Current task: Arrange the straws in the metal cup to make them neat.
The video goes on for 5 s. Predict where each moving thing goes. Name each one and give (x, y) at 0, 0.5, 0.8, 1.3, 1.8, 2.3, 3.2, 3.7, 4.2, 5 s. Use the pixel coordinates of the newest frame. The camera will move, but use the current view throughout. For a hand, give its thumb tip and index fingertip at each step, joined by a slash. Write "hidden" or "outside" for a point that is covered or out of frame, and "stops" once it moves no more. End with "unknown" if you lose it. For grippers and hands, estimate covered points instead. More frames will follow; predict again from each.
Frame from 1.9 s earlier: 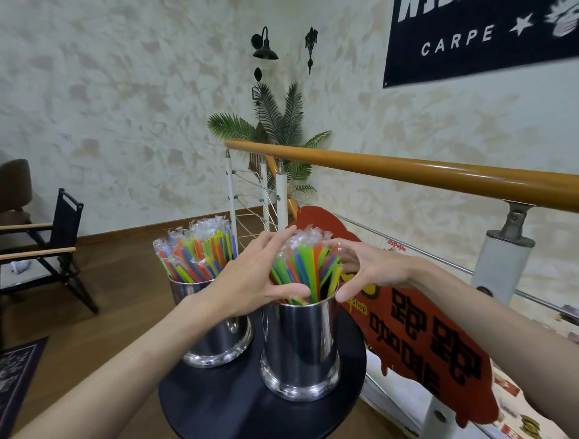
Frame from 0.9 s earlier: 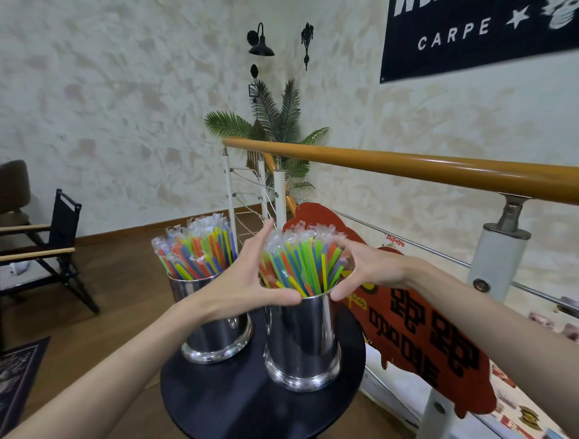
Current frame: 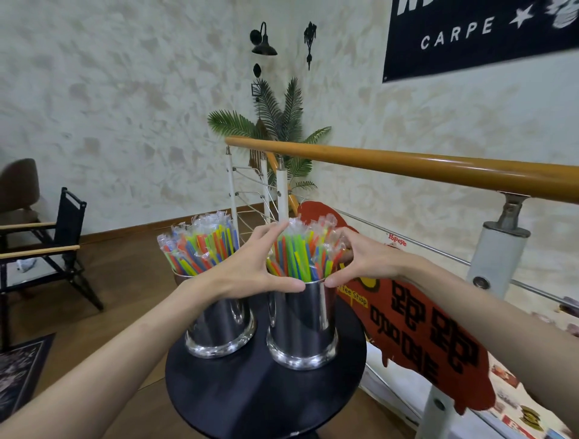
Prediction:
left hand: (305, 286)/(291, 217) (318, 266)/(304, 230) (309, 235)/(306, 236) (307, 253)/(298, 237) (312, 259)/(302, 206) (298, 252)/(294, 227) (317, 247)/(302, 233) (303, 263)/(294, 227) (305, 258)/(299, 234) (302, 256)/(298, 228)
right hand: (324, 287)/(324, 242) (319, 273)/(317, 254) (310, 242)/(315, 240) (308, 252)/(321, 253) (308, 260)/(317, 224) (316, 254)/(326, 231) (303, 264)/(301, 239) (308, 263)/(313, 238) (315, 245)/(339, 225) (298, 263)/(307, 256)

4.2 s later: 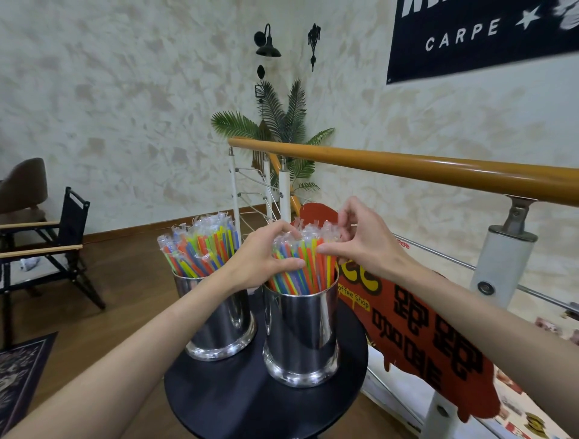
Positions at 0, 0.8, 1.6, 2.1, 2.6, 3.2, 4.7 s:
green wrapped straw: hidden hidden (306, 264) (317, 255) (311, 244) (284, 214) hidden
left hand: (306, 261)/(300, 237) (303, 259)/(299, 230) (299, 255)/(301, 231) (293, 258)/(297, 231) (299, 259)/(292, 233) (289, 247)/(288, 240) (296, 255)/(286, 214)
right hand: (316, 248)/(341, 228) (299, 266)/(308, 259) (306, 265)/(307, 262) (312, 247)/(320, 243) (315, 240)/(300, 237) (311, 192)/(307, 181) (334, 219)/(330, 215)

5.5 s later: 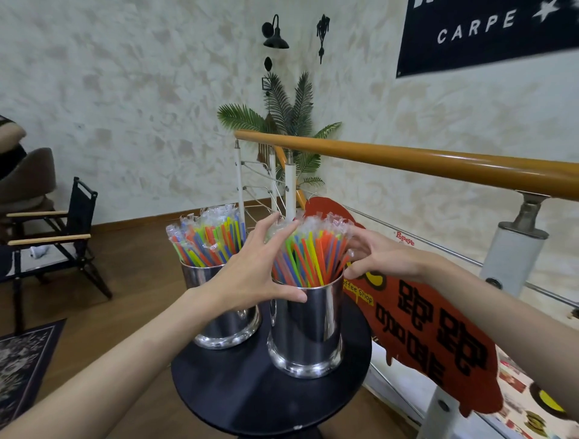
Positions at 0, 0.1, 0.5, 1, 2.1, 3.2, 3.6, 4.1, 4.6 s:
bunch of colorful wrapped straws: (312, 253) (312, 252) (312, 251) (310, 251) (308, 250) (308, 245) (304, 247) (299, 248) (299, 248)
left hand: (310, 299)/(299, 217) (306, 299)/(298, 215) (300, 300)/(301, 222) (294, 289)/(294, 221) (309, 250)/(285, 227) (325, 266)/(307, 233) (309, 250)/(308, 233) (295, 252)/(301, 235) (292, 254)/(297, 230)
right hand: (343, 276)/(323, 236) (343, 276)/(327, 237) (338, 290)/(321, 239) (345, 279)/(334, 229) (307, 252)/(329, 250) (315, 260)/(321, 240) (321, 266)/(319, 238) (317, 247)/(319, 241) (317, 246)/(317, 242)

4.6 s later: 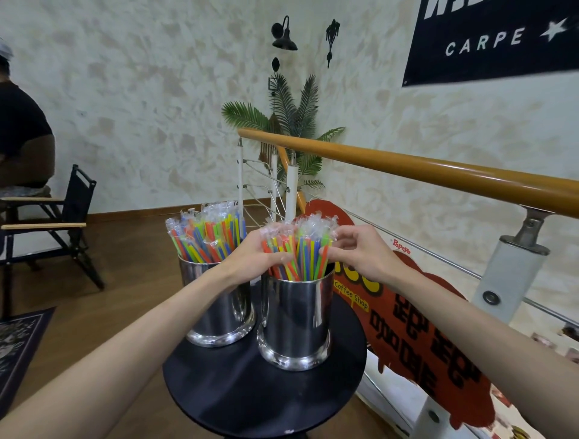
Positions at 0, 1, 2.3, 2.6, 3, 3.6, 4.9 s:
left hand: (293, 255)/(299, 231) (297, 256)/(288, 210) (298, 252)/(298, 244) (302, 254)/(288, 217) (277, 232)/(273, 211) (319, 283)/(280, 209) (294, 255)/(302, 242)
right hand: (318, 248)/(319, 245) (322, 272)/(332, 239) (313, 291)/(316, 235) (313, 290)/(318, 236) (319, 289)/(321, 240) (317, 290)/(322, 240) (322, 243)/(324, 256)

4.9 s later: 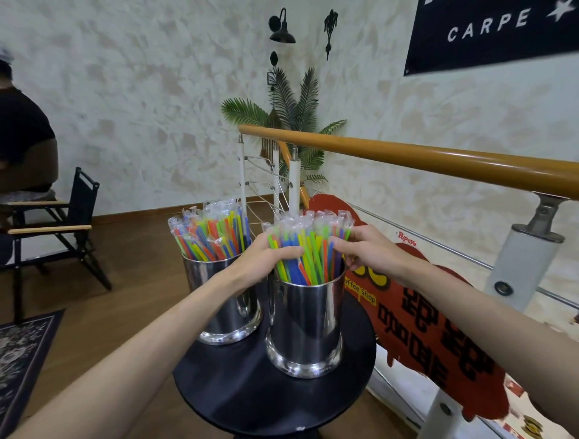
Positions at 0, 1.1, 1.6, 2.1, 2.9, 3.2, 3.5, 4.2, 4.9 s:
bunch of colorful wrapped straws: (310, 249) (316, 245) (322, 246) (325, 245) (318, 247) stops
left hand: (300, 250)/(307, 237) (325, 279)/(287, 208) (336, 275)/(322, 228) (348, 276)/(321, 212) (313, 245)/(317, 236) (312, 245)/(317, 236) (315, 248)/(320, 230) (300, 210)/(294, 219) (294, 215)/(294, 195)
right hand: (328, 237)/(330, 250) (320, 288)/(321, 229) (337, 289)/(328, 236) (329, 288)/(326, 227) (330, 244)/(329, 241) (331, 244)/(330, 240) (330, 256)/(328, 237) (344, 260)/(342, 232) (338, 266)/(332, 218)

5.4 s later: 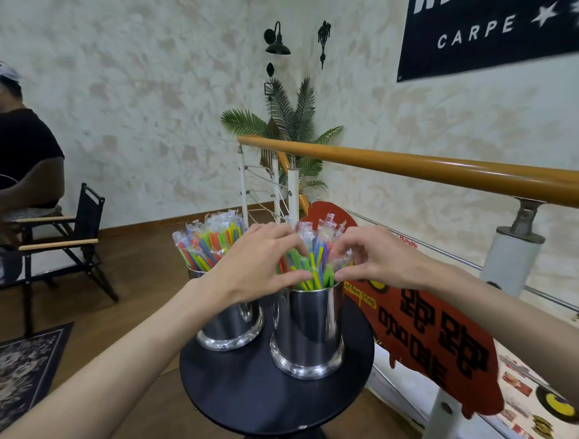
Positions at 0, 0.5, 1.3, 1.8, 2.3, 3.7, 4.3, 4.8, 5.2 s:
left hand: (315, 274)/(303, 257) (321, 271)/(308, 250) (333, 269)/(318, 224) (313, 261)/(312, 260) (318, 262)/(327, 235) (326, 263)/(298, 256) (342, 281)/(318, 243) (313, 248)/(302, 248) (303, 243)/(296, 234)
right hand: (333, 277)/(333, 264) (341, 278)/(333, 258) (324, 270)/(329, 230) (334, 277)/(323, 228) (324, 261)/(320, 243) (331, 259)/(332, 242) (329, 269)/(328, 245) (326, 257)/(323, 251) (310, 250)/(319, 257)

